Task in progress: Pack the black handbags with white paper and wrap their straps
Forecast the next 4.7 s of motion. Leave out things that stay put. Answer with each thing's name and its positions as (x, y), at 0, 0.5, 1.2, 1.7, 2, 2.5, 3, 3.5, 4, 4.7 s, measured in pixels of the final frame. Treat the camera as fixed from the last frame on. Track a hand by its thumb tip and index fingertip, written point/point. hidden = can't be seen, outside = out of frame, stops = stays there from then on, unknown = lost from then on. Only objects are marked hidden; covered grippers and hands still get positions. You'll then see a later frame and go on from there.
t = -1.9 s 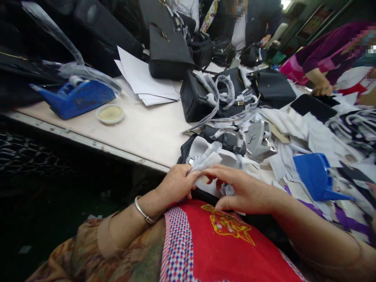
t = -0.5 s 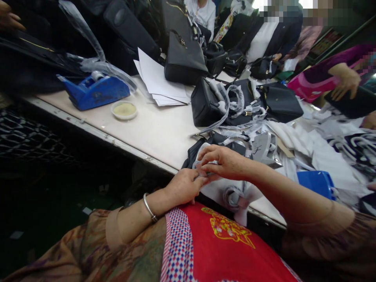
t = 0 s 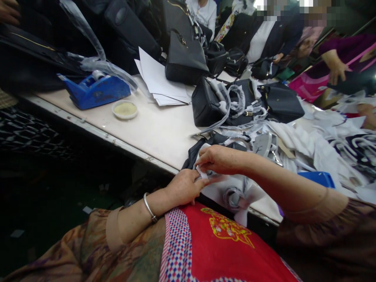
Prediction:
black flap handbag: (217, 175) (218, 176) (220, 176) (218, 164) (218, 164) (223, 164) (231, 177) (236, 174) (236, 177) (226, 166)
left hand: (211, 180)/(203, 190) (210, 178)/(203, 189) (214, 182)/(204, 189) (210, 177)/(203, 188) (210, 176)/(203, 188) (213, 178)/(204, 186) (220, 177)/(210, 181) (229, 179)/(214, 180) (226, 179)/(216, 183) (217, 180)/(213, 185)
right hand: (203, 168)/(200, 173) (202, 167)/(201, 167) (204, 172)/(204, 176) (205, 177)/(207, 179) (206, 185)/(204, 179) (213, 184)/(208, 178) unknown

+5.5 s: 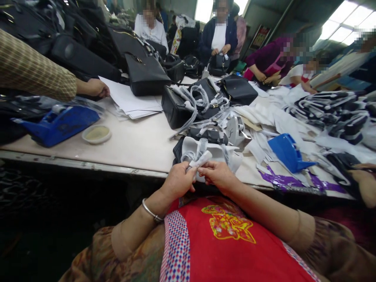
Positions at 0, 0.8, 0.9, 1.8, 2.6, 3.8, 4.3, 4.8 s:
black flap handbag: (204, 157) (208, 151) (209, 151) (206, 153) (212, 159) (213, 157) (216, 148) (218, 141)
left hand: (197, 168)/(196, 174) (192, 161)/(190, 167) (192, 161)/(190, 166) (194, 168)/(192, 167) (191, 157)/(188, 147) unknown
right hand: (198, 170)/(199, 171) (196, 162)/(196, 164) (196, 162)/(195, 163) (191, 157)/(192, 161) (235, 164)/(236, 156) (231, 154)/(235, 141) (236, 147)/(226, 138) (237, 157)/(228, 155)

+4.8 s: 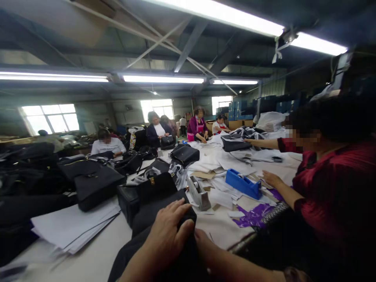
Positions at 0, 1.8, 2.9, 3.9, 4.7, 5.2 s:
black flap handbag: (159, 235) (189, 261) (188, 258) (189, 261) (193, 263) (188, 263)
right hand: (185, 237)/(181, 238) (205, 221)/(202, 219) (206, 236)/(203, 241) (210, 250)/(209, 252) (215, 247)/(214, 246) (205, 240)/(204, 241)

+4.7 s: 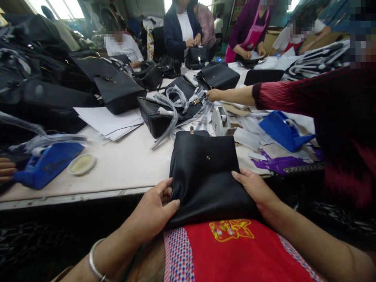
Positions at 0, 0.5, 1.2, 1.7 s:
black flap handbag: (206, 179) (202, 177) (195, 176) (190, 175)
left hand: (184, 202)/(180, 180) (193, 176)/(194, 159) (213, 181)/(216, 160) (183, 169)/(171, 153)
right hand: (230, 175)/(228, 173) (221, 167)/(218, 166) (212, 154)/(209, 147) (195, 172)/(191, 156)

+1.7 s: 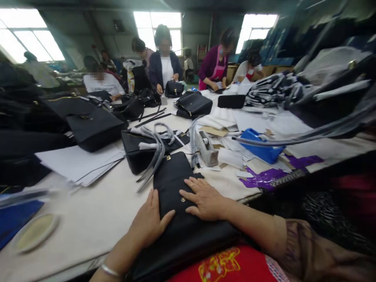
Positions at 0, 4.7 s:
right hand: (187, 212)/(180, 192) (197, 129)/(198, 129)

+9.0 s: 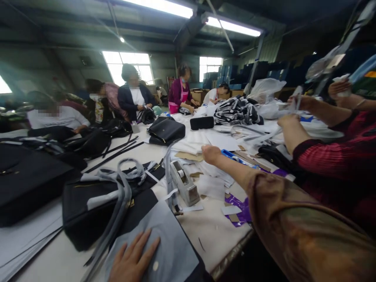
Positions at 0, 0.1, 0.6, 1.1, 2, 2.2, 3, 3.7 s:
black flap handbag: (162, 255) (160, 262) outside outside outside outside outside outside
white tissue paper sheet: (159, 247) (157, 249) (158, 272) (158, 270) (161, 276) (164, 281) (160, 275) outside
rolled white padding strip: (197, 149) (198, 148) (131, 236) (140, 236) hidden hidden hidden hidden
left hand: outside/(158, 241) outside/(158, 241) outside/(156, 249) outside/(154, 245) outside/(154, 248) outside/(154, 252) outside/(154, 249) outside/(125, 281)
right hand: (198, 154)/(200, 151) (197, 152)/(199, 148) (143, 234)/(144, 221) (157, 230)/(147, 224) (156, 236)/(139, 255) (163, 247)/(137, 252) (137, 248)/(138, 248) (163, 265)/(153, 267)

